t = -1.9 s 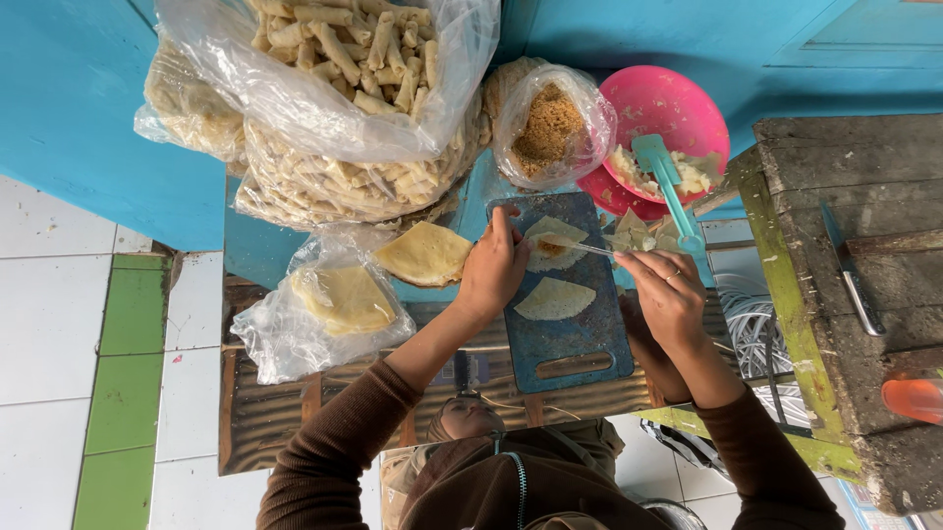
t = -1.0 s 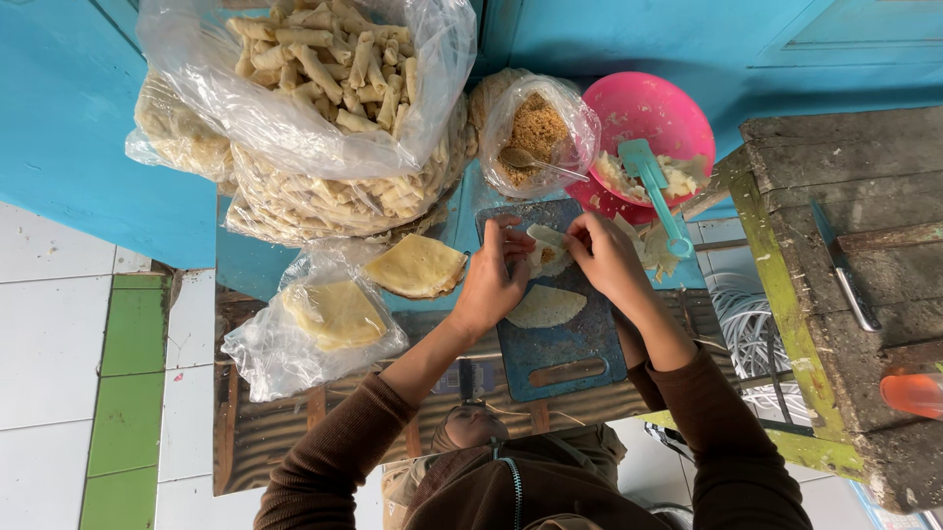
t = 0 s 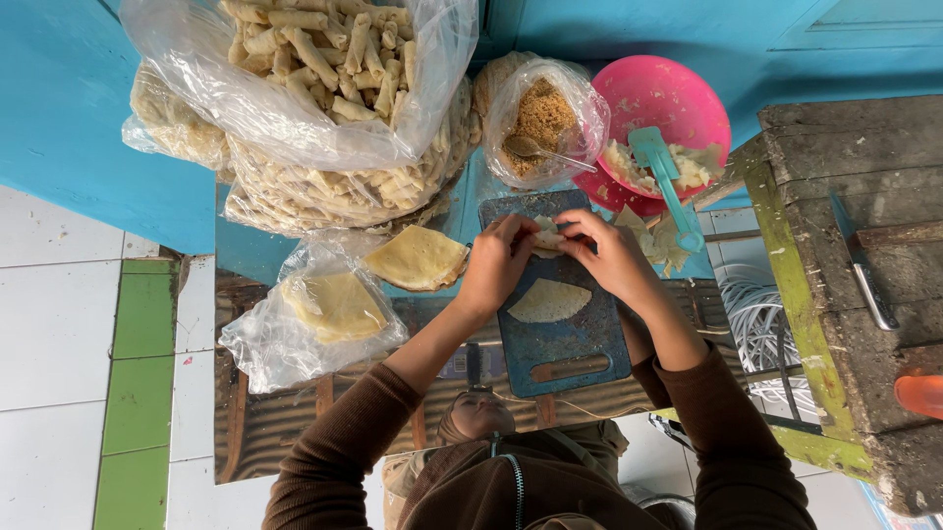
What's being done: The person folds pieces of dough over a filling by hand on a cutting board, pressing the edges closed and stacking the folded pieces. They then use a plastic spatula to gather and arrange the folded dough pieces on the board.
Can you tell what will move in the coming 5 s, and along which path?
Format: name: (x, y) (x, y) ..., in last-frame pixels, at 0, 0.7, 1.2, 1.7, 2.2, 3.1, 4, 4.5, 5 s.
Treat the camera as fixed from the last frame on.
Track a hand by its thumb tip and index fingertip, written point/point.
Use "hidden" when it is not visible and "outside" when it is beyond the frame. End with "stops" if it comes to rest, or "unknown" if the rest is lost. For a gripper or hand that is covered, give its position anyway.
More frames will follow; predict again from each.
small clear plastic spoon: (542, 152) (542, 152) (542, 152) (542, 152) (542, 152) (542, 152) (543, 150) (544, 149) (558, 141)
dough wrapper with filling: (547, 238) (542, 243) (541, 238) (538, 237) (537, 236) (532, 219) outside (389, 73) (389, 73)
left hand: (532, 240)/(533, 229) (527, 267)/(538, 243) (540, 263)/(534, 245) (532, 238)/(523, 238) (529, 241)/(523, 238) (511, 238)/(519, 214) (535, 285)/(524, 275) (515, 281)/(512, 267) (522, 286)/(512, 262)
right hand: (559, 249)/(558, 222) (547, 264)/(547, 241) (554, 242)/(548, 236) (550, 236)/(549, 229) (552, 253)/(547, 240) (554, 242)/(538, 215) (501, 42)/(510, 19) (566, 162)/(565, 151) (583, 149)/(583, 141)

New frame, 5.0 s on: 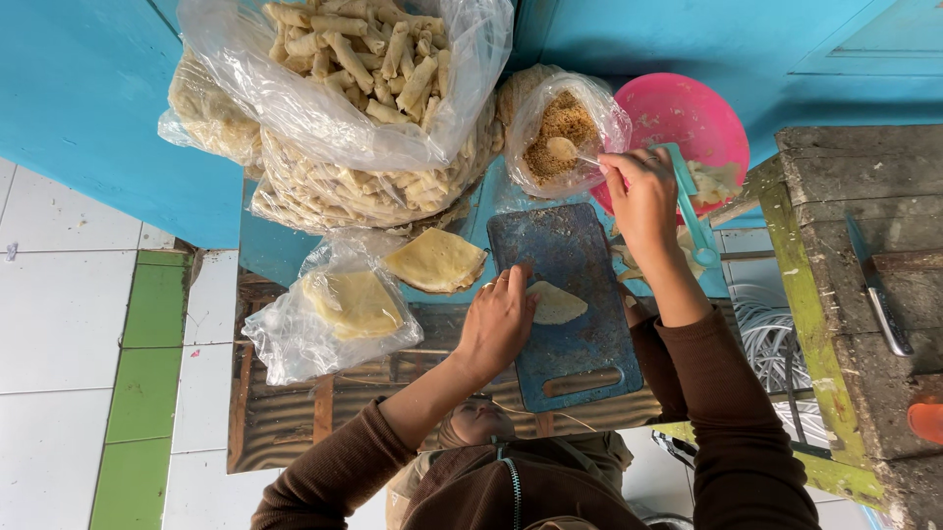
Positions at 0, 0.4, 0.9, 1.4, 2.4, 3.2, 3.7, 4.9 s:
small clear plastic spoon: (578, 155) (572, 161) (582, 266) (566, 308) (566, 162) stops
dough wrapper with filling: (554, 303) (554, 303) (554, 303) (551, 306) (547, 305) (540, 303) stops
left hand: (535, 296)/(526, 271) (536, 297)/(526, 271) (548, 317)/(524, 269) (555, 313)/(523, 265) (539, 325)/(528, 279) (529, 321)/(532, 299) (524, 324)/(533, 304) (535, 306)/(532, 295)
right hand: (602, 163)/(602, 155) (595, 163)/(596, 155) (620, 282)/(616, 268) (608, 321)/(602, 309) (586, 211)/(609, 186) (560, 303)/(560, 292) (551, 318)/(546, 302) (550, 306)/(555, 294)

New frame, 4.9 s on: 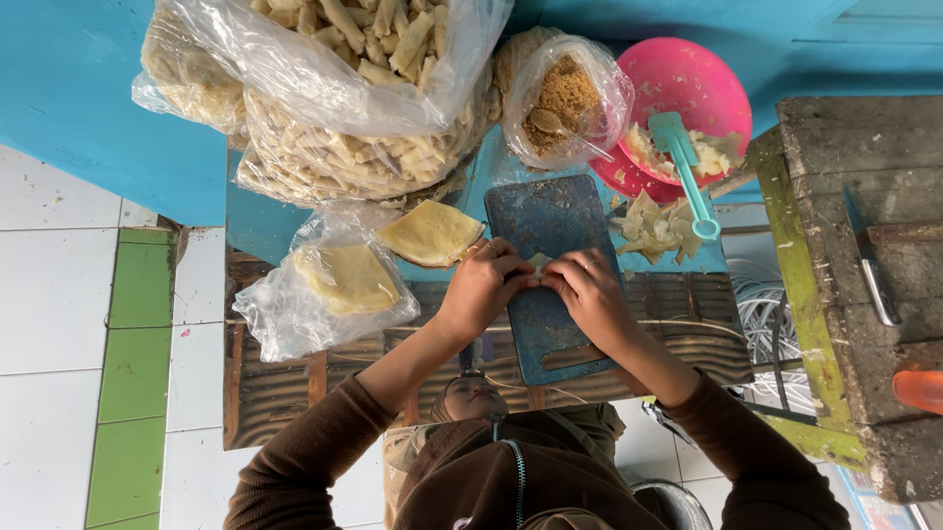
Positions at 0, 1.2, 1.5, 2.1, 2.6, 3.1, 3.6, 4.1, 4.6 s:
dough wrapper with filling: (538, 272) (535, 257) (536, 247) (538, 229) (542, 231) (542, 237) outside hidden hidden
stack of dough wrappers: (430, 234) (430, 234) (430, 234) (430, 234) (430, 234) (430, 234) (457, 228) (456, 228) (491, 194)
left hand: (530, 280)/(528, 270) (511, 266)/(517, 255) (496, 251)/(518, 221) (533, 234)/(538, 219) (534, 235)/(540, 221) (538, 245)/(542, 225) (452, 212)/(431, 193) (459, 239)/(429, 212) (476, 197)/(485, 185)
right hand: (545, 281)/(550, 268) (554, 271)/(545, 253) (557, 256)/(548, 236) (557, 247)/(557, 228) (547, 242)/(553, 217) (550, 245)/(567, 230) (510, 29)/(561, 5) (526, 191)/(529, 174) (506, 231)/(510, 211)

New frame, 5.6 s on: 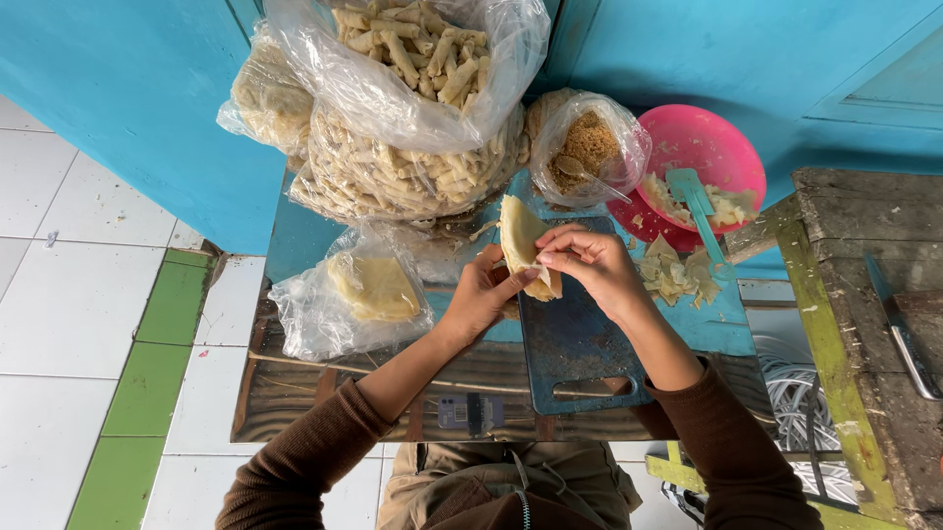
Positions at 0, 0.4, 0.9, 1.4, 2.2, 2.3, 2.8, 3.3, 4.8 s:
stack of dough wrappers: (522, 244) (522, 245) (525, 249) (525, 253) (521, 280) (525, 286) (499, 278) (499, 285) (505, 268)
thin dough sheet: hidden hidden hidden hidden hidden hidden (543, 275) (580, 276) (556, 229)
left hand: (534, 271)/(532, 251) (533, 272)/(531, 245) (511, 279)/(507, 226) (516, 291)/(510, 228) (521, 312)/(513, 261) (520, 314)/(519, 264) (470, 269)/(491, 245) (454, 261)/(481, 249) (480, 272)/(495, 238)
right hand: (545, 260)/(541, 255) (536, 262)/(537, 253) (537, 284)/(545, 267) (547, 285)/(543, 272) (529, 315)/(530, 302) (529, 318)/(531, 303) (580, 277)/(571, 273) (635, 257)/(619, 256) (513, 294)/(519, 277)

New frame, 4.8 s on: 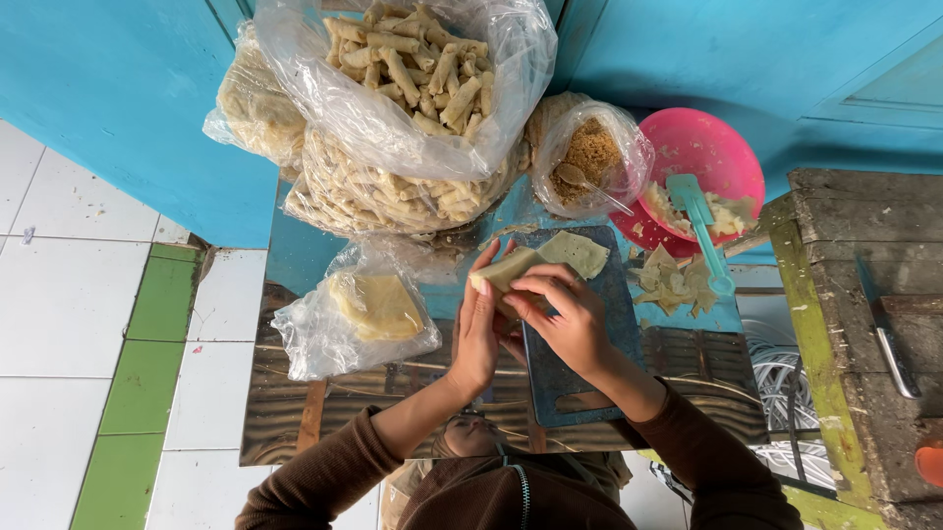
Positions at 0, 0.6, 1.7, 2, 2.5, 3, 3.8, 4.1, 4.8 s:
thin dough sheet: hidden hidden hidden hidden hidden hidden (512, 284) (527, 275) (551, 263)
left hand: (480, 278)/(494, 240) (456, 276)/(481, 248) (443, 270)/(466, 242) (459, 276)/(478, 237) (475, 295)/(469, 244) (497, 293)/(480, 243) (494, 288)/(491, 245) (501, 277)/(493, 241) (490, 269)/(494, 243)
right hand: (513, 297)/(519, 282) (611, 243)/(594, 240) (555, 266)/(555, 245) (504, 300)/(512, 284) (510, 294)/(513, 281) (525, 289)/(521, 281) (541, 275)/(539, 267) (558, 258)/(556, 249) (588, 262)/(587, 243)

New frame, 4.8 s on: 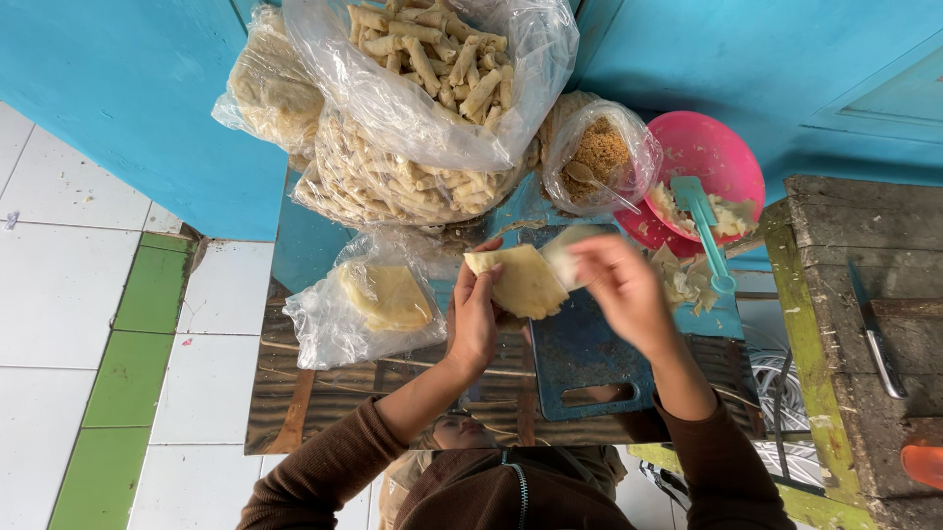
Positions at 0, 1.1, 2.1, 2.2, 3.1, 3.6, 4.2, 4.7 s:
stack of dough wrappers: (520, 280) (496, 274) (508, 283) (517, 286) (518, 292) (523, 300) (519, 293) (522, 302)
torn dough sheet: hidden hidden hidden hidden (549, 279) (613, 259) hidden hidden
left hand: (494, 265)/(498, 239) (480, 270)/(473, 242) (480, 279)/(482, 249) (479, 281)/(488, 250) (526, 306)/(508, 250) (516, 309)/(511, 264) (505, 301)/(498, 260) (507, 302)/(502, 274)
right hand: (592, 260)/(591, 241) (587, 255)/(589, 251) (584, 269)/(600, 251) (570, 277)/(583, 264) (585, 272)/(574, 272) (610, 275)/(607, 260) (553, 311)/(564, 282) (548, 307)/(558, 294)

